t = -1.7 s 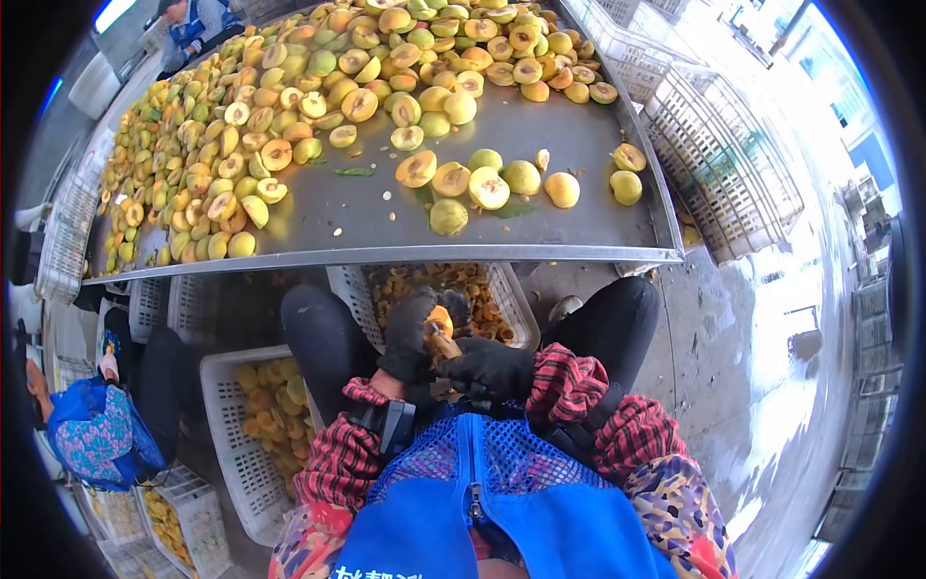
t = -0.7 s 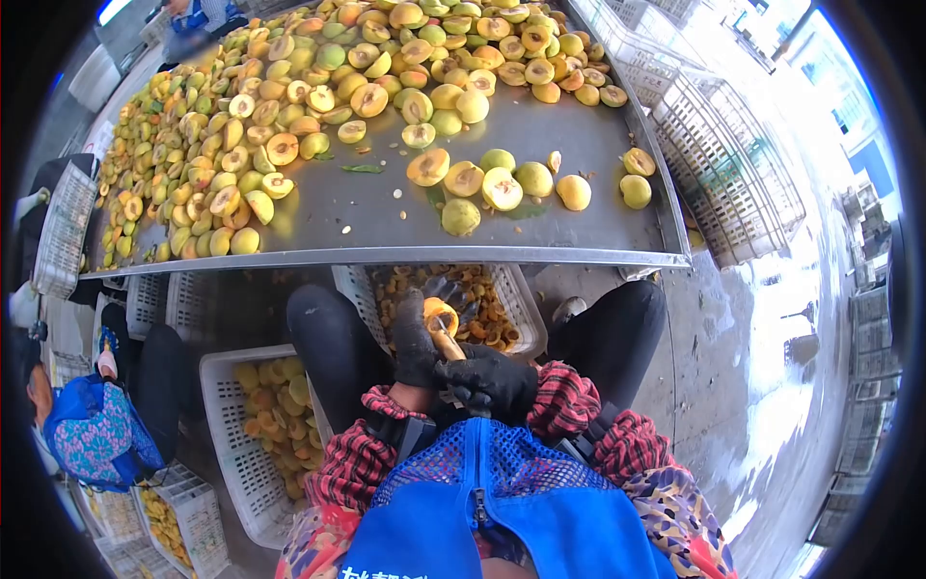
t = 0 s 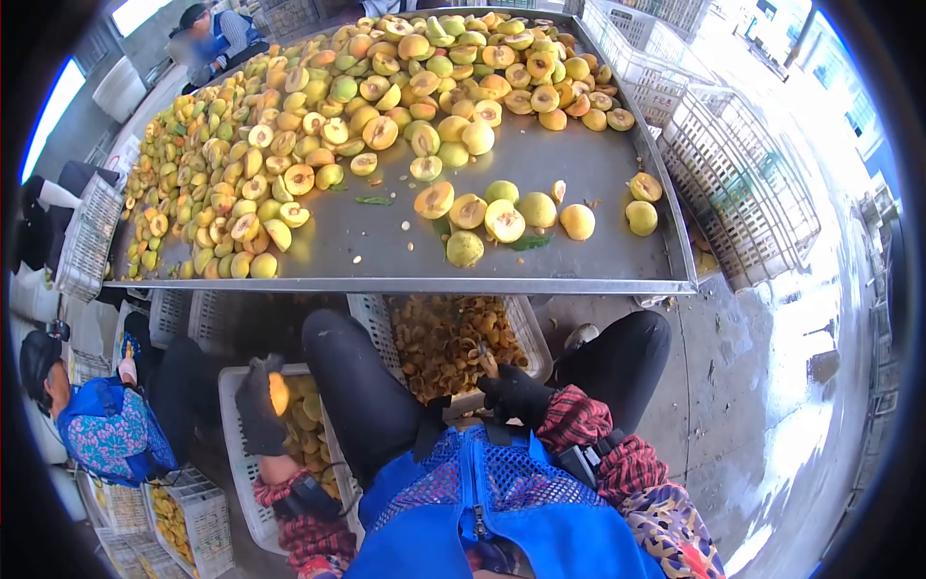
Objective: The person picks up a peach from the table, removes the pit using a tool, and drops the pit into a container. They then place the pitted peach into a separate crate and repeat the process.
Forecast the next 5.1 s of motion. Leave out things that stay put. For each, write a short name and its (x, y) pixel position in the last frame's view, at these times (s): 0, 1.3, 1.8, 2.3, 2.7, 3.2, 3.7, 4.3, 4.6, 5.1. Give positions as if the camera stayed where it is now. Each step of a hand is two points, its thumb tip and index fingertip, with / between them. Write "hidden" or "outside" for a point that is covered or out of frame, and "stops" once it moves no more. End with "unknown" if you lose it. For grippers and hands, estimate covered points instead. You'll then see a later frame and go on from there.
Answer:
wooden-handled pitting tool: (488, 360) (516, 307) (506, 321) (467, 347) (507, 290) (466, 354) (446, 347) (440, 354) (437, 361) (434, 365)
yellow-orange peach half: (434, 200) (494, 346) (491, 353) (463, 387) (433, 355) (404, 344) (418, 345) (427, 346) (418, 351) (414, 350)
left hand: (264, 368)/(270, 359) (501, 345)/(494, 313) (490, 356)/(485, 340) (438, 326)/(466, 332) (394, 325)/(432, 319) (360, 318)/(397, 298) (425, 338)/(431, 305) (439, 330)/(447, 319) (436, 342)/(434, 342) (426, 339)/(425, 328)
right hand: (476, 387)/(484, 384) (517, 332)/(496, 328) (492, 373)/(487, 337) (468, 387)/(460, 354) (482, 314)/(487, 298) (465, 389)/(465, 375) (450, 381)/(460, 368) (445, 392)/(456, 366) (440, 391)/(451, 371) (433, 394)/(440, 377)

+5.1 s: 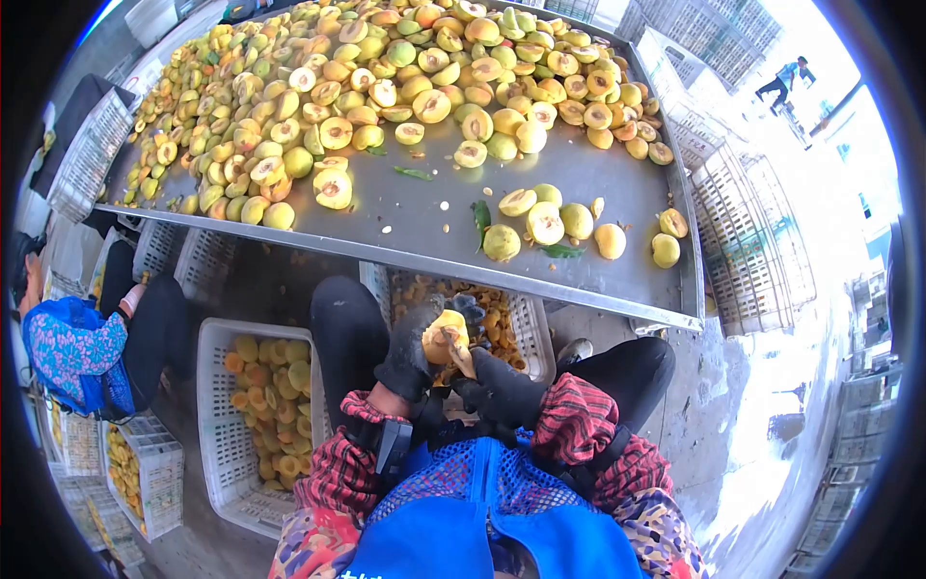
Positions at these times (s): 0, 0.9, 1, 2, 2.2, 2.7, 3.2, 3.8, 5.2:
wooden-handled pitting tool: (460, 356) (451, 355) (452, 355) (447, 363) (445, 359) (435, 354) (446, 350) (496, 337) (548, 328)
yellow-orange peach half: (444, 337) (438, 338) (438, 339) (439, 346) (437, 340) (434, 331) (446, 327) (416, 340) hidden
yellow peach half: (518, 203) (518, 203) (518, 203) (518, 203) (518, 203) (518, 203) (518, 203) (518, 203) (493, 247)
left hand: (462, 329)/(462, 317) (451, 329)/(445, 323) (455, 331)/(447, 323) (460, 346)/(451, 329) (457, 339)/(446, 327) (421, 315)/(437, 312) (439, 318)/(450, 322) (392, 308)/(419, 299) (485, 208)/(522, 213)
right hand: (456, 386)/(463, 370) (451, 386)/(457, 378) (448, 381)/(458, 369) (444, 390)/(449, 385) (444, 383)/(441, 385) (435, 374)/(423, 380) (446, 365)/(432, 373) (488, 362)/(477, 364) (547, 354)/(542, 348)

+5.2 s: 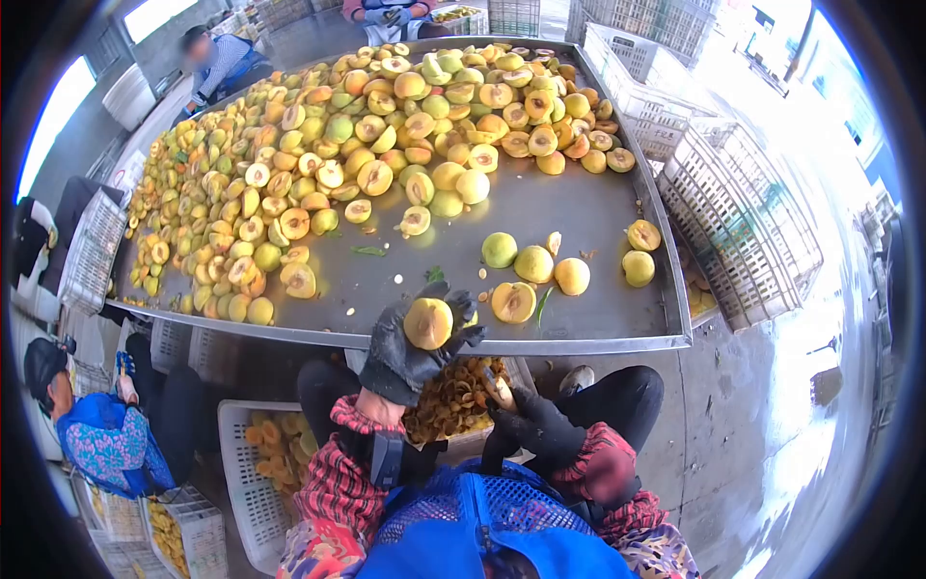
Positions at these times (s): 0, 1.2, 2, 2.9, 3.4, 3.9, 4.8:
wooden-handled pitting tool: (498, 389) (456, 352) (445, 390) (443, 395) (432, 397) (426, 404) (424, 413)
yellow peach half: (428, 323) (435, 382) (426, 381) (427, 382) stops
left hand: (407, 293)/(446, 287) (428, 371)/(435, 337) (395, 356)/(429, 336) (430, 372)/(434, 365) (429, 379)/(422, 362) (423, 384)/(418, 359) (411, 376)/(428, 369)
right hand: (497, 416)/(495, 409) (445, 382)/(454, 362) (447, 416)/(453, 400) (445, 425)/(450, 400) (438, 426)/(447, 407) (430, 434)/(437, 416) (421, 441)/(419, 434)

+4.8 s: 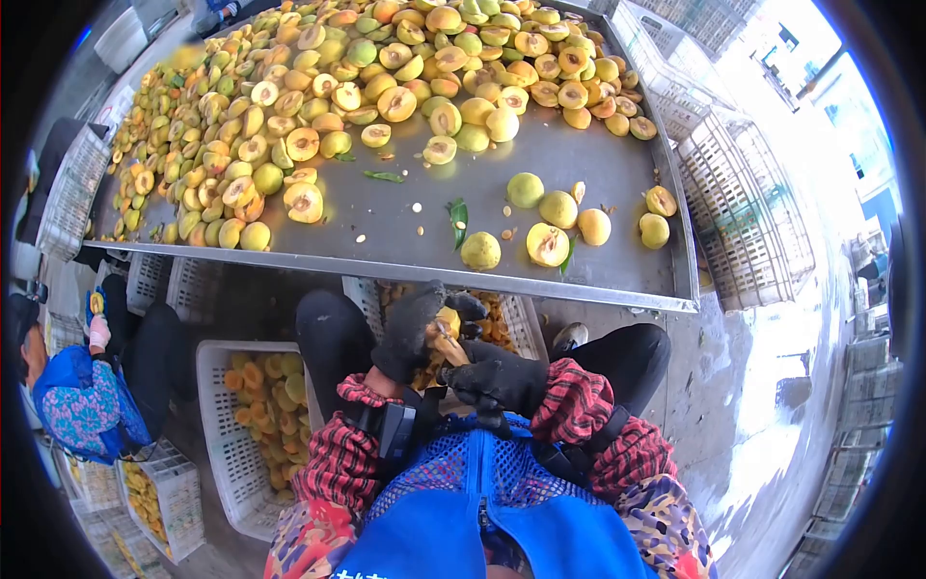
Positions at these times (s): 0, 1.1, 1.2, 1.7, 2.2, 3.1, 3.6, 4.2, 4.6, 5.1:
wooden-handled pitting tool: (451, 350) (491, 365) (496, 364) (512, 341) (563, 307) (527, 329) (504, 327) (493, 325) (483, 324) (478, 328)
yellow-green peach half: (480, 250) (480, 250) (480, 250) (474, 237) (489, 304) (469, 305) (471, 313) (467, 311) (467, 311) (460, 316)
left hand: (434, 310)/(448, 305) (346, 294)/(327, 282) (444, 262)/(420, 242) (473, 222)/(496, 204) (486, 278)/(507, 256) (455, 270)/(489, 266) (445, 276)/(486, 273) (456, 293)/(470, 281) (490, 307)/(486, 291) (473, 311)/(463, 289)
right hand: (448, 382)/(443, 375) (487, 383)/(493, 379) (491, 379)/(496, 375) (508, 359)/(507, 359) (545, 338)/(542, 313) (521, 367)/(516, 348) (506, 359)/(512, 339) (500, 351)/(481, 307) (492, 339)/(492, 337) (484, 362)/(488, 339)

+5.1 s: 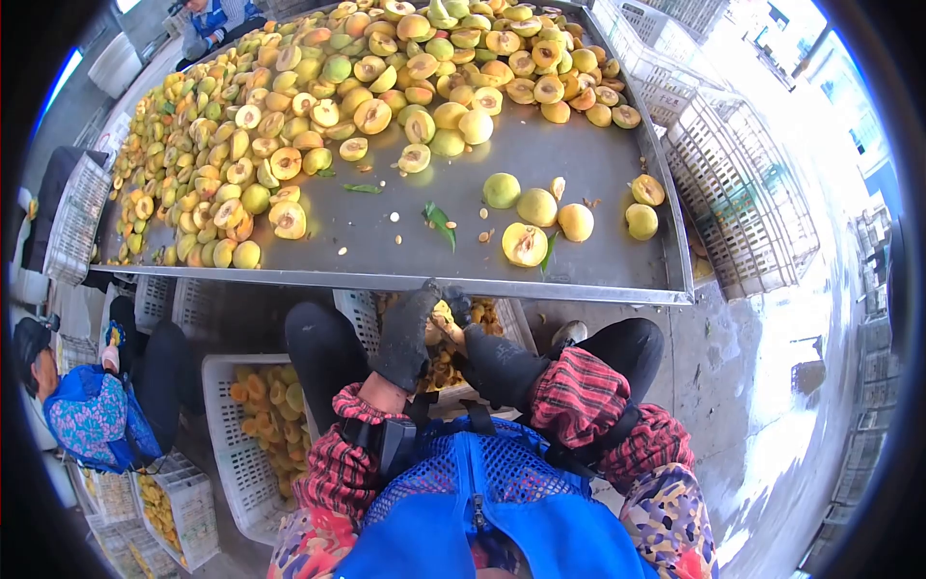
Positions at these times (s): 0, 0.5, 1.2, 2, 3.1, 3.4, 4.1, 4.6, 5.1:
wooden-handled pitting tool: (453, 333) (446, 340) (437, 342) (435, 349) (439, 361) (434, 358) (474, 371) (482, 364) (490, 355)
yellow-green peach half: (438, 321) (433, 327) (422, 331) (422, 337) (422, 350) (424, 343) (376, 349) hidden hidden
left hand: (447, 316)/(437, 295) (444, 313)/(437, 304) (435, 331)/(429, 307) (438, 329)/(432, 317) (444, 345)/(448, 332) (438, 332)/(441, 321) (366, 325)/(372, 314) (339, 268)/(327, 239) (521, 193)/(516, 165)
right hand: (460, 367)/(464, 343) (450, 370)/(456, 349) (447, 370)/(451, 351) (442, 380)/(446, 363) (445, 383)/(451, 372) (434, 384)/(438, 388) (468, 386)/(479, 383) (489, 367)/(481, 388) (489, 382)/(491, 376)

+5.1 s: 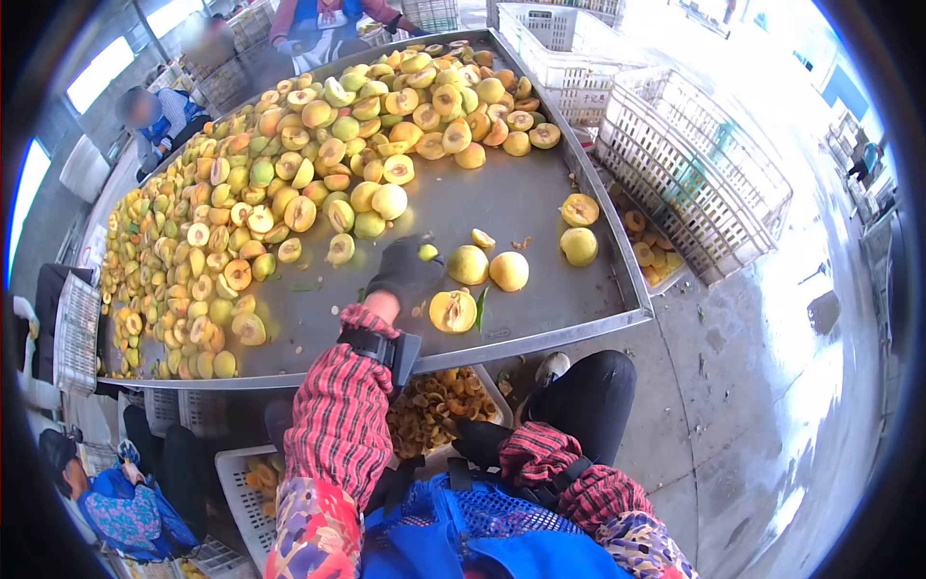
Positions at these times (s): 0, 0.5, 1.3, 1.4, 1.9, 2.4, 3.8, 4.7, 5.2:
wooden-handled pitting tool: (440, 425) (439, 418) (398, 432) (398, 430) (402, 423) (388, 427) (383, 433) (382, 442) (388, 440)
green peach half: (427, 253) (362, 353) (378, 410) (378, 414) (391, 410) (378, 415) (366, 423) (370, 432) (372, 430)
left hand: (438, 260)/(429, 233) (320, 354)/(363, 313) (343, 387)/(381, 374) (350, 394)/(385, 376) (399, 408)/(399, 379) (376, 406)/(383, 405) (365, 416)/(368, 404) (378, 433)/(373, 416) (381, 431)/(382, 416)
right hand: (456, 444)/(459, 437) (440, 446)/(437, 432) (403, 453)/(405, 434) (404, 451)/(405, 435) (411, 441)/(408, 427) (398, 455)/(394, 424) (388, 461)/(397, 446) (387, 469)/(399, 457) (389, 466)/(397, 459)

